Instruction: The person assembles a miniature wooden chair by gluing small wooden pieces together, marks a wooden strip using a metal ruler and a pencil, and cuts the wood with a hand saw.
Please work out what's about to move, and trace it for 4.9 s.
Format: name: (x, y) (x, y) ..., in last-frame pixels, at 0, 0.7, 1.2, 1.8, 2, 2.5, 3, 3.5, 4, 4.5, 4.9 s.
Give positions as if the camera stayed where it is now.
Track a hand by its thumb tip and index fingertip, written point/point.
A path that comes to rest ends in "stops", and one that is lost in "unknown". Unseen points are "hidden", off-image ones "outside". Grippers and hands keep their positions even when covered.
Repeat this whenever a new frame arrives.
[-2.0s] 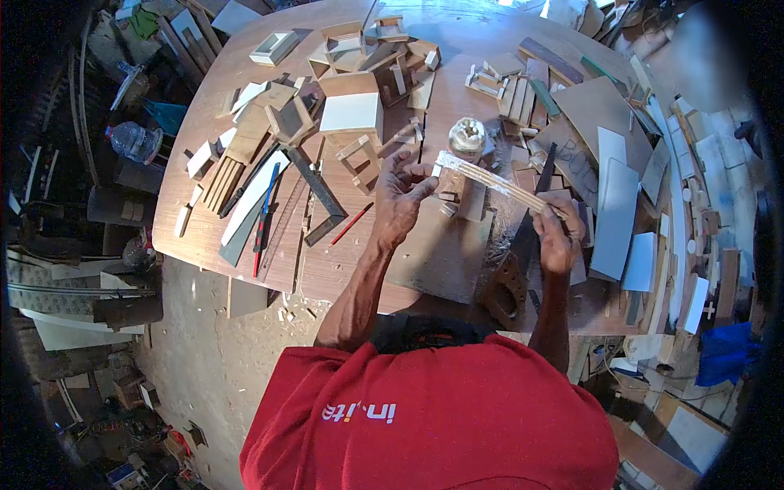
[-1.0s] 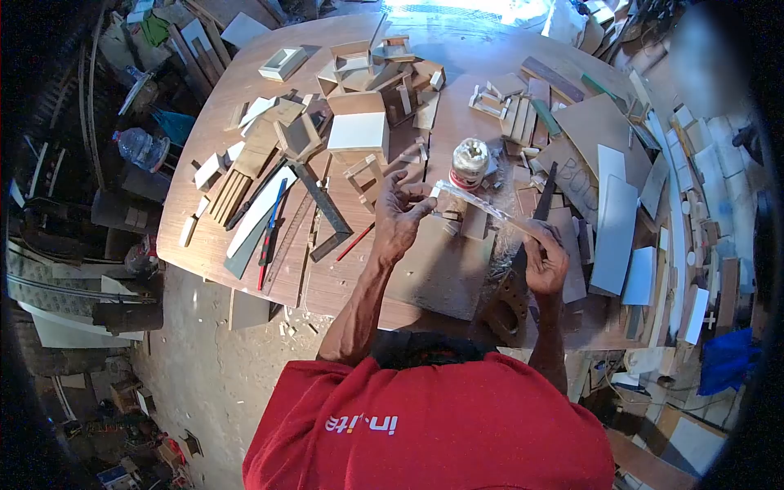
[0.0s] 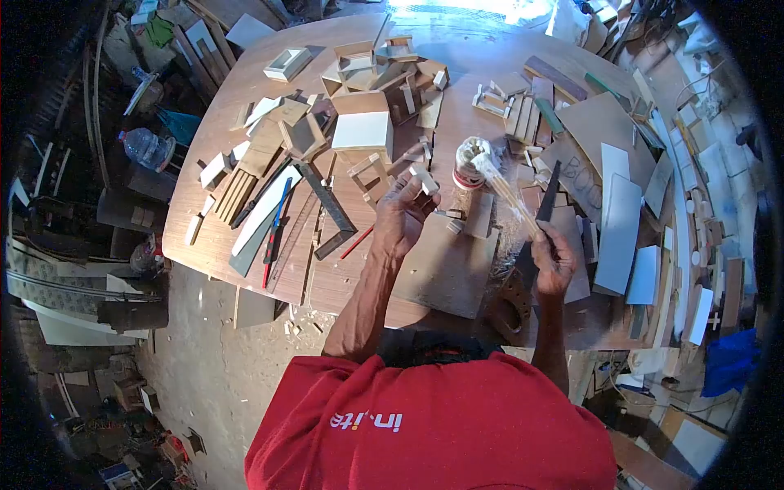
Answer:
wooden glue spreader stick: (508, 196) (501, 188) (478, 153) (466, 199) (463, 199) (475, 199) (477, 201) (484, 198) (487, 205) (490, 208) (493, 207)
small flat wooden slat: (424, 179) (420, 164) (428, 171) (421, 160) (418, 160) (414, 163) (414, 167) (416, 167) stops
left hand: (415, 179)/(420, 171) (411, 167)/(415, 150) (420, 177)/(417, 152) (410, 163)/(418, 149) (406, 163)/(417, 159) (401, 165)/(406, 163) (407, 170)/(388, 157) (408, 170)/(400, 161) (406, 168)/(406, 166) (416, 174)/(394, 157) (414, 171)/(394, 160)
right hand: (540, 238)/(540, 224) (513, 231)/(505, 225) (494, 211)/(488, 209) (486, 241)/(483, 233) (486, 240)/(484, 227) (505, 238)/(504, 228) (518, 241)/(520, 227) (527, 236)/(527, 221) (530, 233)/(528, 226) (536, 231)/(535, 220) (538, 237)/(538, 227)

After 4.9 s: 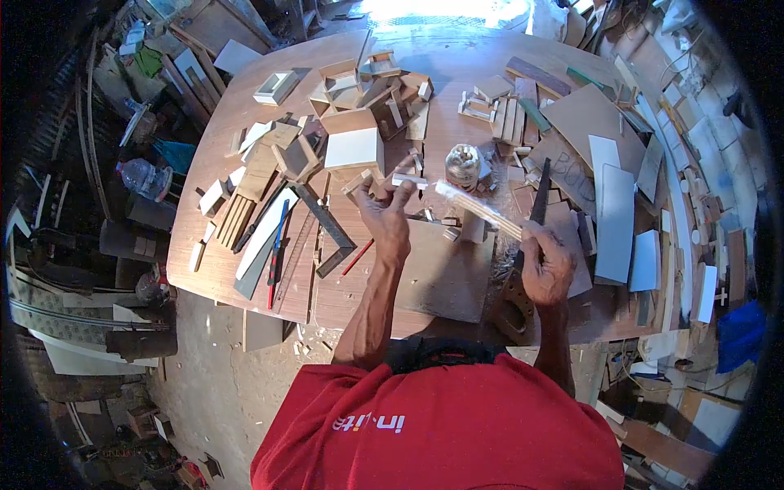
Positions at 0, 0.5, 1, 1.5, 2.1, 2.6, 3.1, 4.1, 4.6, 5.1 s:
wooden glue spreader stick: (483, 211) (471, 199) (473, 203) (494, 200) (484, 141) (477, 134) (474, 139) (469, 148) stops
small flat wooden slat: (410, 181) (415, 180) (419, 181) (411, 184) (403, 219) (393, 232) (395, 229) (368, 206) stops
left hand: (403, 183)/(384, 174) (399, 181)/(410, 182) (405, 182)/(414, 181) (396, 184)/(403, 186) (399, 222)/(377, 212) (388, 234)/(367, 229) (390, 232)/(370, 227) (373, 228)/(344, 213) (367, 221)/(355, 209) (363, 225)/(356, 210)
right hand: (529, 235)/(528, 225) (509, 235)/(509, 220) (505, 235)/(506, 219) (522, 231)/(525, 219) (518, 133)/(505, 125) (508, 121)/(492, 115) (464, 146)/(449, 133) (381, 201)/(372, 193) stops

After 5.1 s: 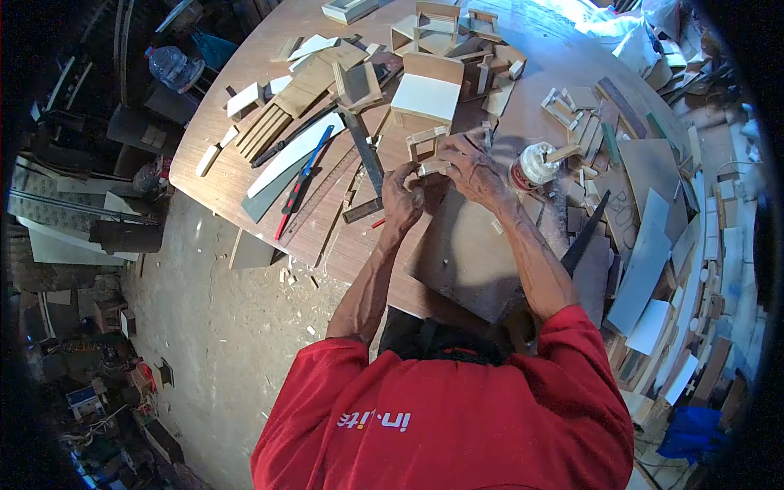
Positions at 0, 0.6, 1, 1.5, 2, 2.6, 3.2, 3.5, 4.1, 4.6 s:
left hand: (418, 184)/(414, 166) (421, 180)/(423, 163) (422, 162)/(430, 173) (424, 161)/(427, 176) (422, 161)/(425, 173) (423, 161)/(424, 173) (423, 161)/(429, 167) (428, 173)/(425, 162) stops
right hand: (447, 173)/(443, 160) (455, 167)/(447, 158) (454, 168)/(447, 157) (456, 169)/(444, 157) (456, 167)/(444, 155) (456, 167)/(446, 157) (451, 172)/(448, 153) (453, 175)/(459, 150) (454, 169)/(451, 151) (451, 172)/(449, 155)

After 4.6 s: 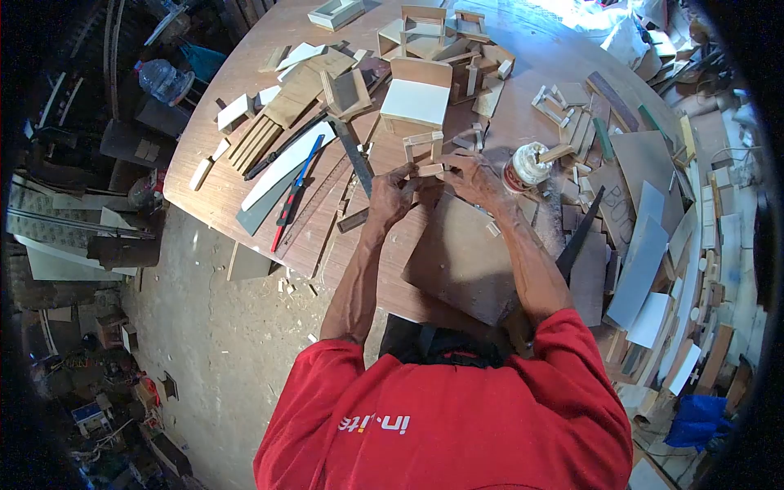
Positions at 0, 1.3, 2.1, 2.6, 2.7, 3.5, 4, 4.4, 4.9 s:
left hand: (415, 181)/(413, 168) (413, 178)/(417, 171) (415, 178)/(419, 169) (412, 177)/(413, 165) (412, 178)/(413, 166) (420, 186)/(413, 169) (425, 187)/(419, 181) (428, 185)/(423, 179) (429, 182)/(428, 178)
right hand: (444, 177)/(441, 160) (446, 167)/(445, 156) (447, 176)/(447, 173) (464, 169)/(462, 166) (459, 176)/(459, 174) (442, 187)/(452, 158) (430, 188)/(451, 155) (442, 185)/(448, 162) (446, 182)/(449, 157)

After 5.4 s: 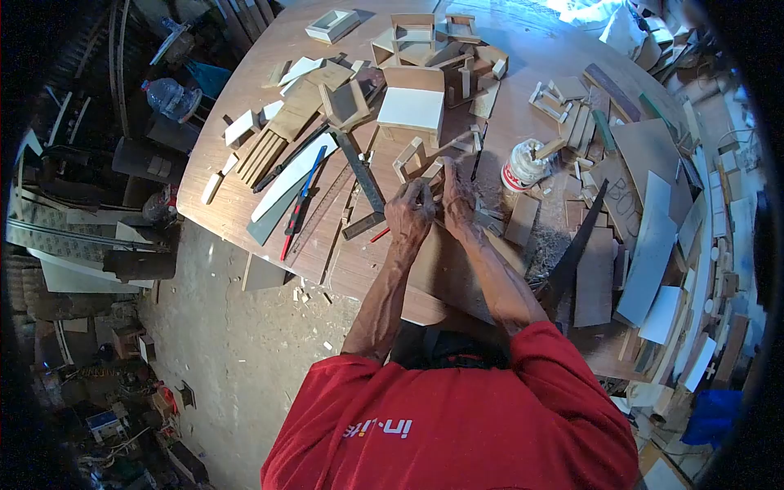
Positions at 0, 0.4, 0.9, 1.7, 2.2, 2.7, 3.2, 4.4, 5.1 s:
left hand: (425, 185)/(425, 181) (426, 183)/(422, 181) (426, 196)/(426, 179) (425, 182)/(424, 183) (423, 181)/(422, 179) (419, 185)/(418, 181) (421, 192)/(414, 182) (407, 195)/(399, 180) (393, 205)/(396, 188)
right hand: (444, 185)/(447, 159) (443, 182)/(446, 159) (445, 179)/(446, 162) (445, 180)/(446, 160) (442, 185)/(446, 160) (446, 167)/(445, 160) (422, 176)/(436, 167) (450, 184)/(448, 179) (415, 196)/(443, 160)

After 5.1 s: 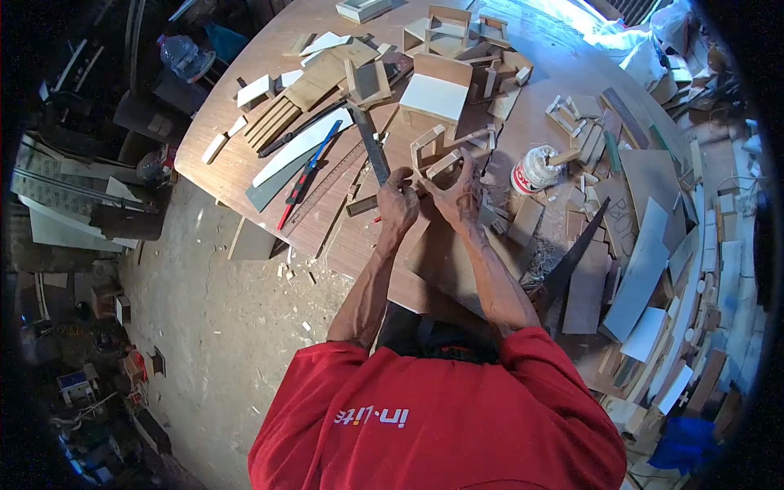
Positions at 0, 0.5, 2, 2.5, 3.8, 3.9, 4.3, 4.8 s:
tiny wooden block: hidden hidden (493, 230) (445, 192) (468, 212) (478, 222) (490, 234) (499, 240)
left hand: (404, 187)/(409, 171) (412, 183)/(397, 151) (418, 187)/(416, 168) (426, 186)/(422, 171) (422, 178)/(428, 171) (421, 181)/(429, 172) (418, 204)/(419, 186) (486, 247)/(491, 236)
right hand: (429, 181)/(462, 150) (435, 177)/(457, 141) (493, 228)/(504, 215) (451, 190)/(445, 187) (472, 214)/(475, 209) (483, 223)/(486, 216) (501, 228)/(504, 225) (535, 255)/(527, 264)

